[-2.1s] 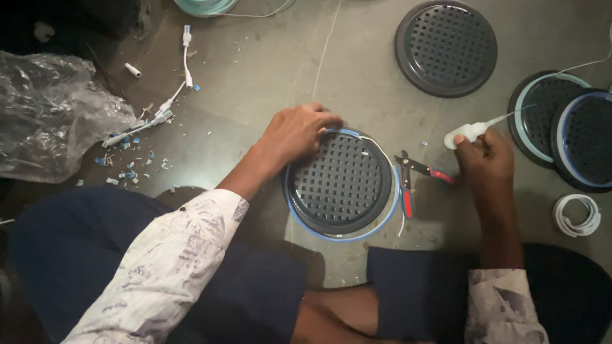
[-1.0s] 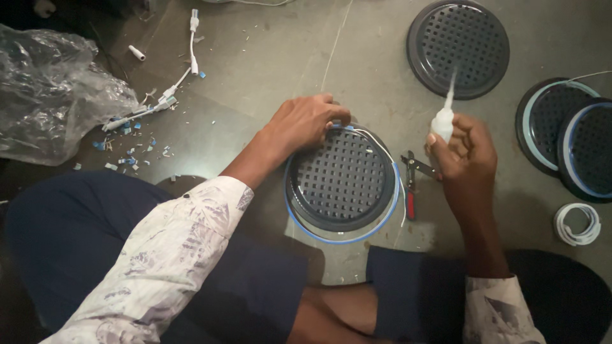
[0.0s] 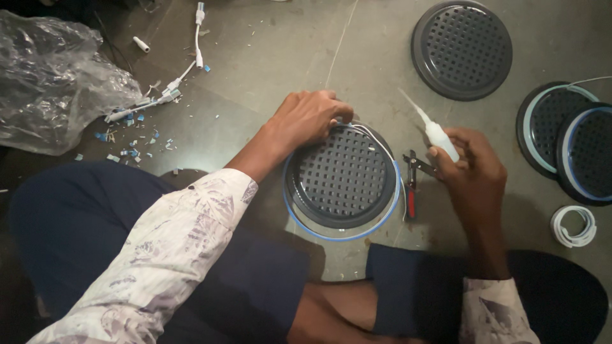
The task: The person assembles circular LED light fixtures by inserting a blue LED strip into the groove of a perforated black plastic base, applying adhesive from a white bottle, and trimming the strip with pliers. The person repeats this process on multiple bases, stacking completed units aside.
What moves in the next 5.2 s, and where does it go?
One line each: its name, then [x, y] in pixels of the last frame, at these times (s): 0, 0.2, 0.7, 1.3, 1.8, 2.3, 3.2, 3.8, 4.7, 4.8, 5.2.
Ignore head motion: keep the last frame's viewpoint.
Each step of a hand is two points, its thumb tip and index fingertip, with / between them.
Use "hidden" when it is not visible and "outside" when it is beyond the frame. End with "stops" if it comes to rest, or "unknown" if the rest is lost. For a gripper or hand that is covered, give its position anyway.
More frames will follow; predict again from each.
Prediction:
white glue bottle: [439, 138] [434, 146] [425, 150] [421, 153] [414, 155] [411, 155] [465, 129] [458, 137] stops
right hand: [435, 150]/[446, 132] [429, 155]/[440, 137] [422, 157]/[431, 140] [418, 160]/[426, 144] [412, 160]/[418, 147] [410, 162]/[417, 146] [459, 136]/[469, 123] [443, 155]/[459, 153] [398, 139]/[397, 129] [400, 142]/[396, 131] [366, 151]/[359, 135]

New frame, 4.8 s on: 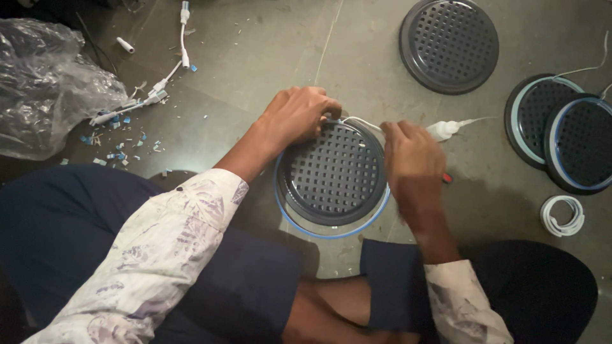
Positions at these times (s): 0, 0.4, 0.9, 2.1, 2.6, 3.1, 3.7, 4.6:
blue LED strip with white wire: [334, 179] [333, 178] [336, 178] [337, 170] [337, 170] [336, 171] [334, 171] [335, 166]
left hand: [321, 121]/[334, 115] [321, 121]/[334, 114] [322, 121]/[336, 115] [324, 120]/[335, 114] [323, 121]/[336, 114] [321, 121]/[334, 115] [315, 120]/[335, 115] [302, 116]/[306, 109]
right hand: [388, 138]/[385, 127] [355, 147]/[347, 131] [398, 163]/[405, 157] [395, 144]/[393, 131] [385, 159]/[387, 148] [383, 155]/[383, 146] [386, 164]/[386, 155] [383, 172]/[394, 178]

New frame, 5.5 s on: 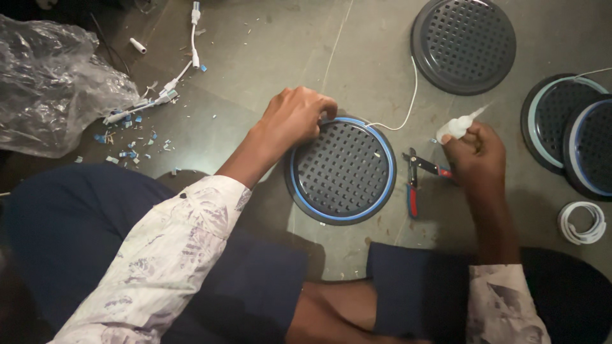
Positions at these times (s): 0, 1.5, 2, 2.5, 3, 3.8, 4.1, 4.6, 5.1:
white glue bottle: [457, 127] [387, 130] [390, 132] [439, 119] [452, 111] [400, 136] [419, 133] [420, 124] [389, 134]
perforated black round base: [341, 170] [341, 170] [341, 170] [341, 170] [341, 170] [338, 162] stops
blue LED strip with white wire: [342, 169] [342, 169] [342, 169] [342, 169] [342, 169] [340, 162] stops
left hand: [313, 120]/[330, 115] [310, 125]/[330, 114] [310, 124]/[330, 116] [311, 124]/[329, 116] [311, 125]/[329, 115] [311, 121]/[297, 122] [314, 102]/[319, 98] [306, 113]/[325, 105] [303, 119]/[327, 106]
right hand: [446, 135]/[453, 122] [400, 144]/[400, 127] [405, 145]/[408, 125] [440, 132]/[451, 116] [447, 117]/[454, 109] [401, 153]/[409, 148] [419, 143]/[424, 138] [423, 134]/[428, 126] [396, 142]/[399, 126]

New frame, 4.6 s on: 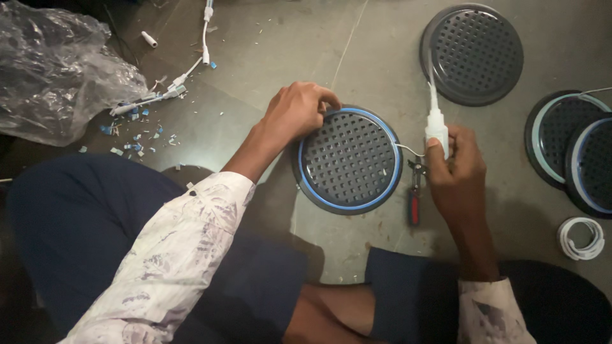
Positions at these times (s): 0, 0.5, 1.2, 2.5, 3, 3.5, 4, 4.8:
white glue bottle: [436, 130] [407, 138] [388, 129] [434, 130] [434, 125] [401, 129] [415, 134] [411, 137]
left hand: [318, 113]/[337, 106] [314, 119]/[338, 107] [317, 120]/[338, 106] [317, 119]/[339, 106] [317, 115]/[339, 103] [304, 128]/[298, 122] [333, 115]/[351, 107] [325, 116]/[331, 103]
right hand: [436, 140]/[441, 132] [408, 147]/[412, 132] [398, 143]/[399, 124] [433, 139]/[441, 125] [432, 135]/[436, 125] [397, 138]/[408, 125] [413, 142]/[422, 135] [406, 142]/[416, 132]

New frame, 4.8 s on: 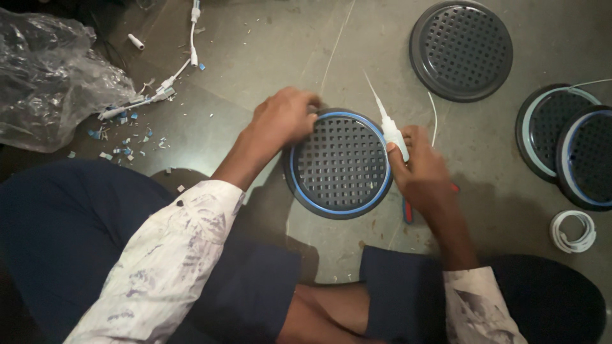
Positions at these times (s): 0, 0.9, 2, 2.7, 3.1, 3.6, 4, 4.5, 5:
white glue bottle: [394, 137] [410, 144] [383, 121] [387, 120] [411, 125] [404, 128] [396, 128] [408, 147] [417, 133]
left hand: [310, 119]/[315, 106] [309, 108]/[322, 103] [304, 115]/[322, 103] [305, 114]/[323, 102] [305, 113]/[323, 102] [307, 123]/[323, 104] [302, 129]/[314, 101] [309, 108]/[315, 97] [308, 111]/[323, 103]
right hand: [389, 142]/[399, 131] [414, 151]/[416, 147] [394, 134]/[396, 115] [398, 135]/[401, 115] [414, 135]/[420, 120] [404, 134]/[407, 125] [395, 134]/[402, 121] [413, 155]/[417, 144] [418, 141]/[418, 136]

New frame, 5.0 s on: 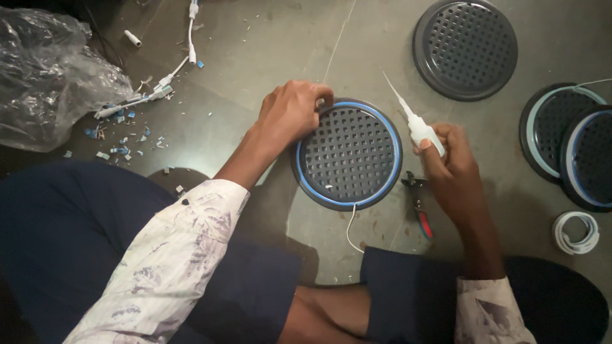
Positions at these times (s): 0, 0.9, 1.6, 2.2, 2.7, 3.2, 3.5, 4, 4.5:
white glue bottle: [424, 134] [399, 121] [401, 121] [433, 119] [415, 122] [409, 127] [419, 145] [419, 135] [415, 125]
left hand: [313, 109]/[329, 102] [311, 116]/[330, 103] [312, 120]/[330, 103] [311, 115]/[328, 103] [321, 128]/[329, 104] [308, 123]/[298, 116] [316, 101]/[320, 96] [317, 108]/[331, 99] [312, 114]/[333, 101]
right hand: [425, 142]/[425, 136] [407, 134]/[412, 114] [413, 133]/[417, 116] [432, 130]/[430, 119] [414, 131]/[418, 120] [408, 136]/[418, 127] [420, 154]/[424, 146] [416, 143]/[420, 137] [417, 136]/[421, 121]

